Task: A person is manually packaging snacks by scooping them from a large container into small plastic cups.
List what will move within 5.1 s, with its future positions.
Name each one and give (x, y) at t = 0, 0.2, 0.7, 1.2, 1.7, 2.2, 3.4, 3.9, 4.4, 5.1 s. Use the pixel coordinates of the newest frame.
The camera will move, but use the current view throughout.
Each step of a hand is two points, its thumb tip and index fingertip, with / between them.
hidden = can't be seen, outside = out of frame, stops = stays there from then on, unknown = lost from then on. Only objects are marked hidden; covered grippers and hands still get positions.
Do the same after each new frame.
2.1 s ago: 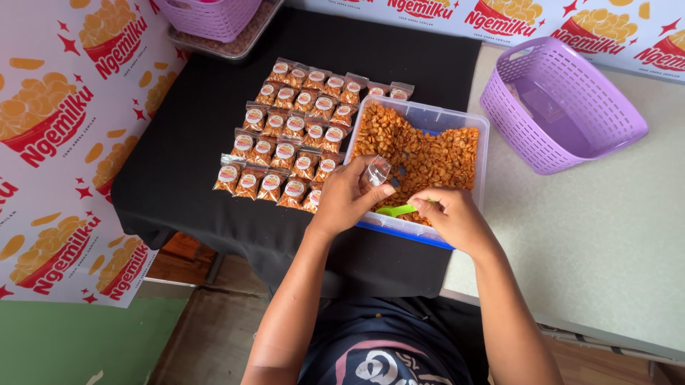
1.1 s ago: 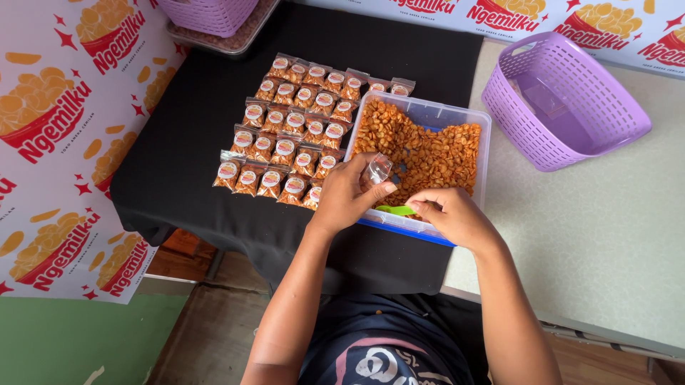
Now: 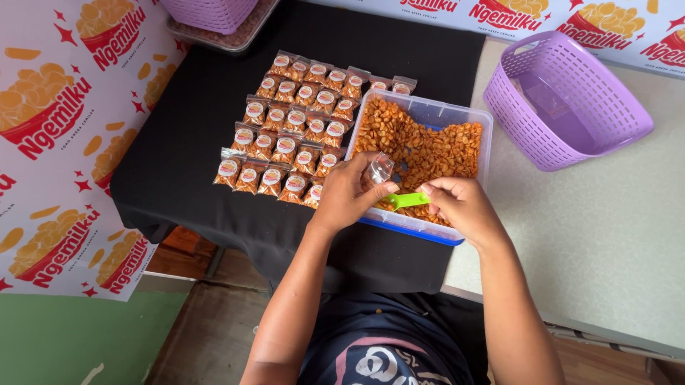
green plastic measuring spoon: (410, 199) (417, 190) (427, 164) (403, 176) (423, 159) (419, 179) (419, 187) (415, 190) (406, 196) (407, 206)
small clear plastic snack bag: (379, 171) (379, 173) (382, 174) (379, 177) (363, 171) (342, 175) (362, 166) (363, 165) (375, 160) (377, 164)
left hand: (399, 190)/(385, 162) (399, 190)/(384, 161) (400, 194)/(384, 161) (401, 195)/(385, 161) (384, 175)/(376, 154) (322, 159)/(343, 144) (375, 177)/(375, 149) (376, 174)/(379, 145) (386, 174)/(378, 146) (389, 176)/(382, 149)
right hand: (425, 188)/(417, 189) (439, 180)/(432, 179) (456, 158)/(451, 154) (416, 179)/(410, 171) (448, 162)/(439, 151) (436, 176)/(431, 168) (432, 181)/(429, 176) (427, 187)/(423, 180) (416, 194)/(411, 188) (422, 192)/(416, 195)

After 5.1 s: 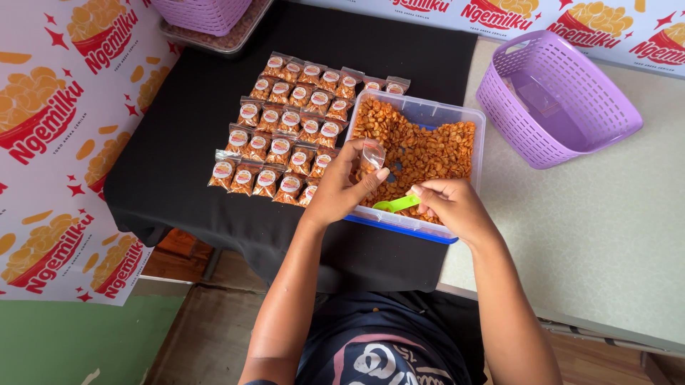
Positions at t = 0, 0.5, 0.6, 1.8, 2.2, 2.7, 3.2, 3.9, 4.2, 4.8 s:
green plastic measuring spoon: (401, 203) (412, 188) (419, 182) (407, 166) (458, 157) (404, 181) (393, 191) (389, 202) (388, 202) (396, 192)
small clear plastic snack bag: (370, 161) (373, 164) (374, 163) (382, 173) (381, 172) (373, 167) (364, 160) stops
left hand: (383, 174)/(375, 147) (386, 178)/(379, 150) (384, 180)/(377, 152) (393, 196)/(390, 161) (392, 194)/(388, 163) (390, 184)/(389, 157) (368, 164)/(374, 148) (377, 168)/(371, 151) stops
right hand: (415, 189)/(410, 192) (433, 173)/(426, 177) (442, 168)/(435, 171) (422, 166)/(417, 158) (488, 157)/(481, 151) (412, 182)/(410, 173) (405, 194)/(401, 186) (403, 197)/(398, 195) (404, 194)/(397, 193) (414, 182)/(408, 183)

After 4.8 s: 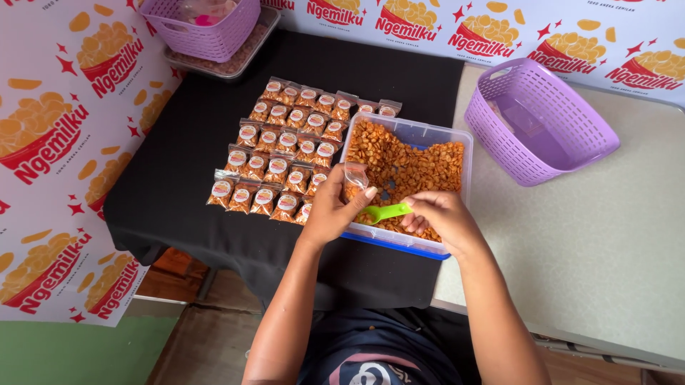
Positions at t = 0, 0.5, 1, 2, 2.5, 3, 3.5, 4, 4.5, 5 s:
green plastic measuring spoon: (391, 211) (419, 173) (401, 182) (420, 181) (390, 202) (382, 211) (380, 213) (377, 217) (372, 219) (387, 213)
small clear plastic snack bag: (354, 182) (366, 190) (368, 192) (366, 190) (364, 185) (358, 182) (358, 186) stops
left hand: (371, 189)/(364, 170) (382, 202)/(375, 182) (386, 208)/(374, 182) (384, 205)/(378, 184) (383, 197)/(374, 185) (371, 187)/(371, 176) (379, 193)/(366, 175) stops
right hand: (408, 200)/(402, 201) (450, 170)/(442, 166) (419, 186)/(413, 177) (440, 185)/(435, 175) (395, 202)/(390, 197) (396, 207)/(390, 204) (393, 212)/(385, 209) (389, 211)/(381, 213) (383, 214)/(376, 215) (403, 201)/(396, 206)

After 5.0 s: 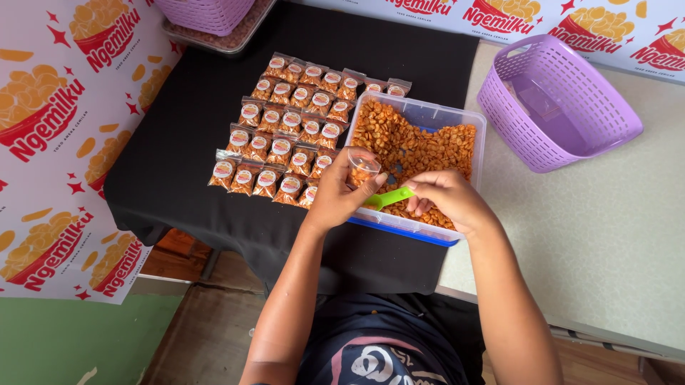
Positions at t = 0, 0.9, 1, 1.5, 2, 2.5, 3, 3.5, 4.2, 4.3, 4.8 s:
green plastic measuring spoon: (392, 197) (419, 150) (411, 151) (394, 165) (413, 160) (407, 169) (393, 180) (390, 183) (405, 176) (413, 168) (405, 164)
left hand: (381, 177)/(372, 160) (386, 182)/(379, 164) (385, 183)/(378, 167) (389, 186)/(377, 172) (388, 183)/(383, 168) (378, 167)/(387, 160) (388, 184)/(376, 167) (381, 175)/(373, 164) (385, 180)/(376, 165) (386, 180)/(378, 165) (389, 185)/(380, 174)
right hand: (409, 185)/(401, 190) (451, 146)/(441, 141) (443, 148)/(432, 144) (418, 170)/(406, 165) (443, 163)/(432, 158) (427, 169)/(419, 165) (402, 179)/(396, 179) (403, 179)/(396, 180) (426, 171)/(419, 171) (439, 165)/(432, 163) (435, 165)/(424, 158)

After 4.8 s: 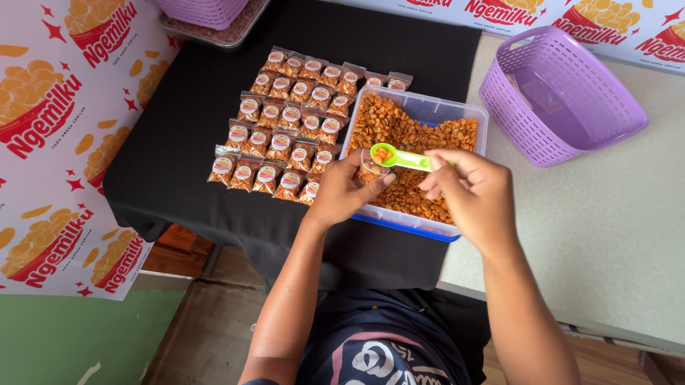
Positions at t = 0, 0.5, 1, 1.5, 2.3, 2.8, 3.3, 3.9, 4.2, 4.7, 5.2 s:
green plastic measuring spoon: (405, 159) (403, 162) (408, 164) (414, 172) (423, 174) (410, 166) (451, 165) (448, 217) (444, 221) (476, 221) (476, 221)
small clear plastic snack bag: (371, 169) (376, 173) (378, 174) (376, 174) (379, 176) (386, 175) (381, 176) (384, 176) (383, 178) (387, 183) (386, 193)
left hand: (389, 181)/(380, 170) (390, 188)/(383, 173) (388, 185)/(382, 167) (387, 187)/(385, 171) (391, 189)/(386, 174) (388, 187)/(388, 171) (390, 188)/(390, 172) (389, 191)/(388, 175) (395, 191)/(395, 174) (395, 193)/(400, 179) (397, 199)/(399, 191)
right hand: (436, 160)/(424, 154) (433, 164)/(419, 154) (438, 165)/(424, 156) (443, 172)/(429, 171) (451, 162)/(439, 169) (442, 162)/(432, 160) (483, 171)/(482, 157) (468, 206)/(467, 214) (465, 212)/(474, 208) (396, 189)/(395, 180) (397, 197)/(395, 191)

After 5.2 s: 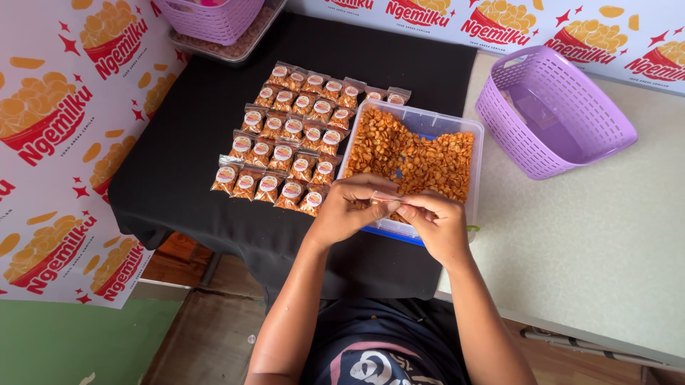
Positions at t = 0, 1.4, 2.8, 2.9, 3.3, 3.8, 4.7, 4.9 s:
small clear plastic snack bag: (386, 200) (394, 206) (401, 191) (401, 189) (393, 179) (397, 172) (429, 116) (426, 115)
left hand: (397, 206)/(399, 198) (395, 206)/(401, 192) (413, 215)/(401, 177) (411, 211)/(403, 175) (397, 199)/(399, 164) (400, 188)/(407, 135) (404, 152)/(400, 131) (405, 149)/(401, 131)
right hand: (397, 204)/(395, 199) (404, 204)/(404, 201) (400, 196)/(401, 193) (392, 195)/(395, 190) (398, 187)/(400, 178) (403, 175)/(400, 159) (435, 110)/(437, 114) (430, 108)/(432, 106)

